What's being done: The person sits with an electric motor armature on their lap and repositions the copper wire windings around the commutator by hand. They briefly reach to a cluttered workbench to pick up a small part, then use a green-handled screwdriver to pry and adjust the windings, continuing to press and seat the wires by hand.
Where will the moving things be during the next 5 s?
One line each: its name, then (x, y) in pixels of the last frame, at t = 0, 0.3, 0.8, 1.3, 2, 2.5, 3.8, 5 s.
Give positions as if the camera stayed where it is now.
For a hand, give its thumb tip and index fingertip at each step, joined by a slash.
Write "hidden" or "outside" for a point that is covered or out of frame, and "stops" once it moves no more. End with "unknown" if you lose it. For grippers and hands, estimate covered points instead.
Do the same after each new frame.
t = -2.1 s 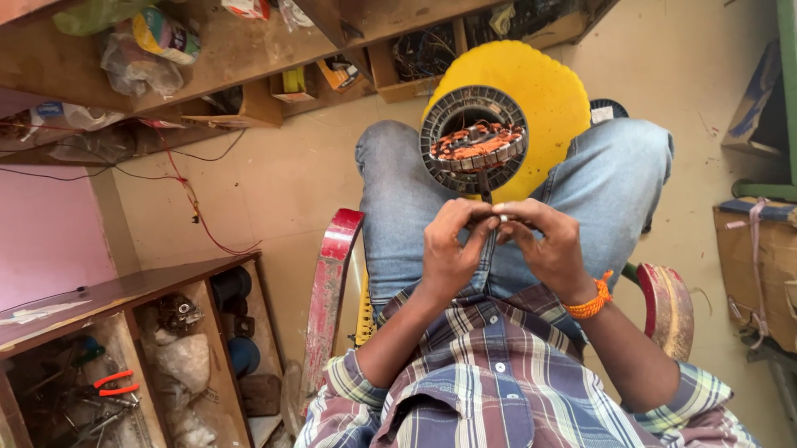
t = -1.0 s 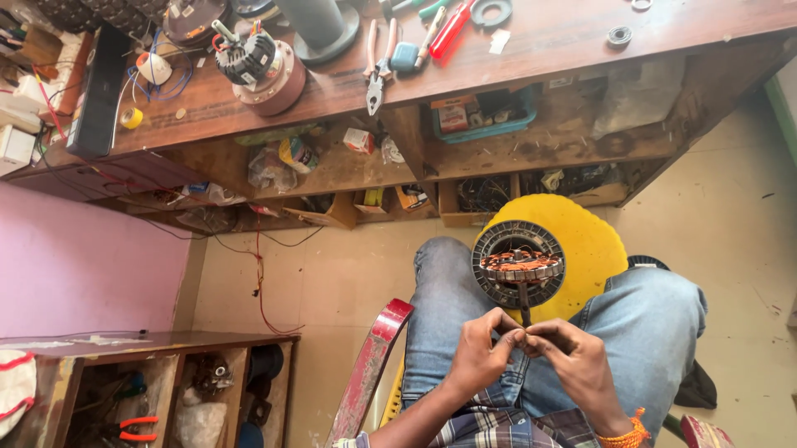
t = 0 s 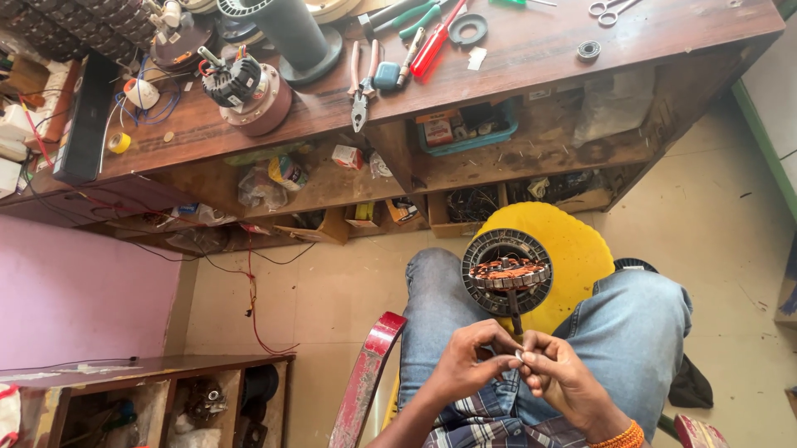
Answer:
motor armature with copper windings and shaft: (508, 275) (508, 275) (508, 275) (508, 256) (511, 243) (511, 245) (520, 245) (519, 248)
small white insulation piece: (519, 355) (512, 354) (547, 320) (568, 310) (522, 260) (526, 265) (533, 240) (530, 248)
left hand: (517, 359)/(514, 350) (506, 357)/(499, 355) (520, 328)/(522, 289) (516, 270)/(494, 207) (520, 255)/(495, 198) (525, 254)/(525, 226) (533, 257)/(534, 227) (531, 256)/(531, 235)
right hand: (525, 352)/(526, 352) (513, 350)/(514, 354) (550, 316)/(550, 309) (570, 309)/(568, 301) (527, 264)/(530, 259) (530, 260)/(536, 255) (542, 242)/(542, 239) (542, 260)/(534, 252)

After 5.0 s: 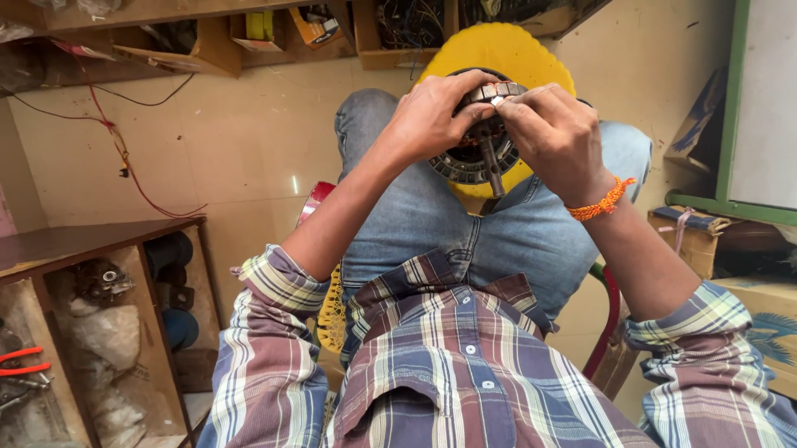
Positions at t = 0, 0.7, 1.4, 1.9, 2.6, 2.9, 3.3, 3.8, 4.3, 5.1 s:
motor armature with copper windings and shaft: (483, 101) (500, 89) (514, 94) (523, 114) (527, 118) (521, 113) (521, 115) (514, 116) (496, 136) (502, 121)
small white insulation piece: (497, 101) (516, 85) (523, 97) (547, 95) (546, 111) (535, 106) (537, 114) (527, 124) (506, 154) (511, 127)
left hand: (493, 109)/(495, 81) (510, 109)/(516, 67) (513, 108)/(514, 86) (525, 111)/(524, 100) (518, 122)/(518, 110) (510, 120)/(511, 105) (510, 120)/(508, 108) (509, 131)/(518, 101) (500, 171)/(503, 112) (492, 139)/(504, 97)
right hand: (507, 116)/(502, 106) (529, 99)/(520, 90) (531, 102)/(523, 93) (549, 103)/(542, 96) (554, 116)/(550, 108) (545, 111)/(540, 105) (545, 121)/(543, 114) (532, 129)/(538, 121) (505, 164)/(519, 121) (515, 146)/(515, 138)

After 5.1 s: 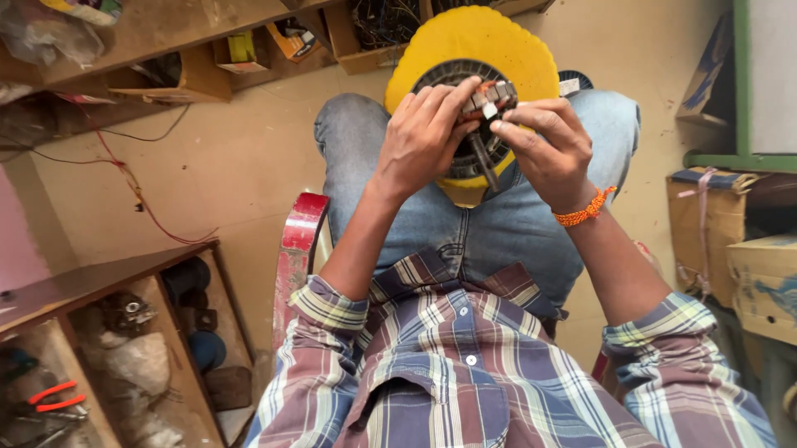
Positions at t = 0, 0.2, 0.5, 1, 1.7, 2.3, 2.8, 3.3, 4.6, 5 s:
motor armature with copper windings and shaft: (479, 106) (484, 110) (486, 104) (484, 98) (481, 128) (477, 129) (472, 129) stops
small white insulation piece: (489, 111) (503, 111) (508, 104) (503, 125) (496, 153) (488, 154) hidden hidden hidden hidden
left hand: (474, 126)/(477, 81) (487, 126)/(487, 82) (494, 119)/(491, 78) (488, 108)/(491, 66) (502, 162)/(483, 114) (491, 154)/(479, 124) (484, 151)/(470, 124) (490, 150)/(483, 127) (486, 151)/(470, 120) (483, 146)/(476, 119)
right hand: (499, 130)/(494, 122) (507, 121)/(507, 112) (523, 113)/(512, 103) (525, 108)/(509, 90) (495, 154)/(505, 116) (488, 153)/(495, 118) (493, 146)/(489, 123) (491, 146)/(491, 121) (486, 151)/(493, 117) (493, 147)/(496, 111)

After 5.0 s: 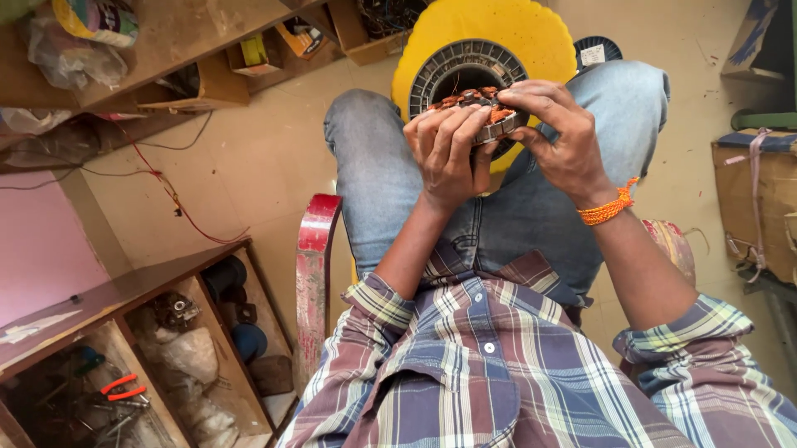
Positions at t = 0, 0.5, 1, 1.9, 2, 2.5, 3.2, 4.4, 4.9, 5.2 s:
motor armature with copper windings and shaft: (476, 118) (478, 118) (476, 122) (476, 121) (477, 126) (488, 132) (480, 130) (516, 119) (496, 115) (494, 116)
green-handled screwdriver: hidden hidden hidden hidden hidden hidden hidden outside (723, 97) (659, 79)
left hand: (494, 134)/(484, 107) (496, 135)/(481, 104) (490, 140)/(472, 115) (428, 139)/(387, 105) (423, 133)/(383, 97) (440, 155)/(432, 132) (509, 153)/(537, 94) (511, 143)/(516, 97) (490, 137)/(493, 80) (485, 136)/(480, 84)
right hand: (504, 134)/(505, 96) (504, 128)/(501, 91) (491, 141)/(497, 99) (533, 119)/(520, 103) (536, 119)/(524, 108) (535, 134)/(534, 106) outside/(604, 8) outside (715, 113)/(714, 83) (629, 104)/(645, 60)

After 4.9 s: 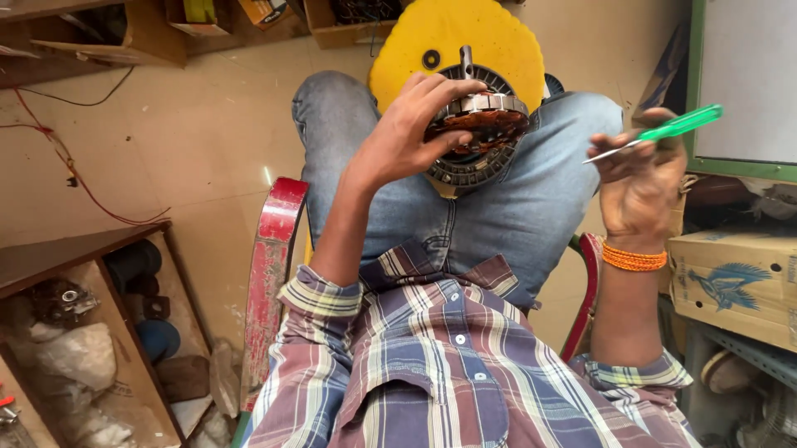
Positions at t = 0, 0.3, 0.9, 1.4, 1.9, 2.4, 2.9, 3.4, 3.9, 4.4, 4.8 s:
green-handled screwdriver: (656, 133) (619, 109) (568, 93) (557, 88) (569, 120) (576, 101) (587, 109) (587, 113) (561, 121) (557, 132) (540, 158)
left hand: (465, 140)/(479, 84) (461, 139)/(463, 87) (474, 137)/(479, 91) (487, 136)/(489, 90) (487, 130)/(489, 87) (481, 130)/(484, 91) (480, 128)/(487, 90) (483, 128)/(488, 89) (483, 127)/(488, 85) (478, 123)/(486, 85) (476, 119)/(477, 95)
right hand: (651, 146)/(649, 120) (594, 126)/(607, 90) (525, 102)/(574, 75) (521, 105)/(563, 68) (532, 117)/(570, 95) (543, 108)/(573, 74) (547, 106)/(571, 88) (543, 112)/(584, 74) (523, 119)/(539, 108) (519, 123)/(539, 112) (511, 135)/(538, 136)

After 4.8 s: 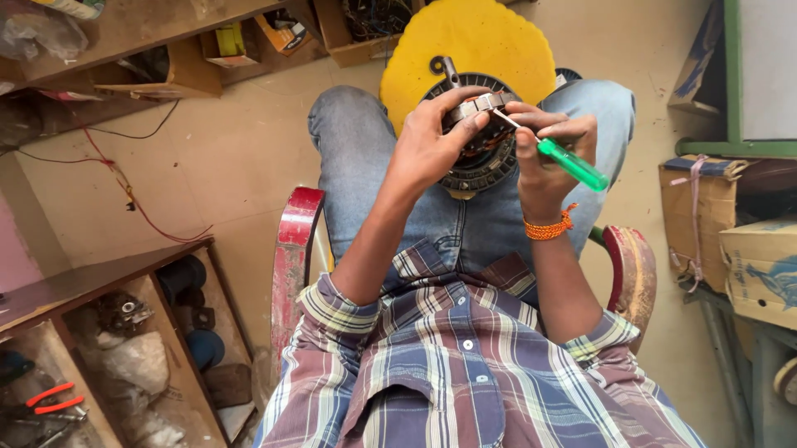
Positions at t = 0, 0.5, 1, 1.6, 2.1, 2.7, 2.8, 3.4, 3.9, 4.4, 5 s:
motor armature with copper windings and shaft: (476, 117) (472, 116) (470, 112) (475, 123) (496, 163) (494, 174) (496, 177) (480, 178) (489, 134) (484, 121) (485, 123)
small white insulation piece: hidden hidden (473, 93) (498, 127) (518, 155) (504, 156) (501, 156) (487, 158) (606, 75) (549, 121) (501, 151)
green-handled screwdriver: (552, 151) (506, 173) (494, 166) outside hidden hidden hidden hidden hidden hidden hidden
left hand: (484, 118)/(485, 94) (475, 123)/(476, 89) (470, 120)/(470, 87) (478, 135)/(467, 91) (497, 192)/(491, 155) (496, 203)/(500, 167) (493, 207)/(501, 171) (476, 208)/(474, 173) (491, 156)/(477, 117) (501, 136)/(505, 91) (498, 136)/(503, 93)
right hand: (519, 130)/(549, 130) (488, 143)/(514, 151) (479, 130)/(497, 147) outside (530, 35)/(511, 16) (524, 174)/(515, 162) (529, 177)/(520, 161) (493, 135)/(492, 129) (612, 79)/(613, 73) (556, 118)/(563, 116) (505, 150)/(511, 148)

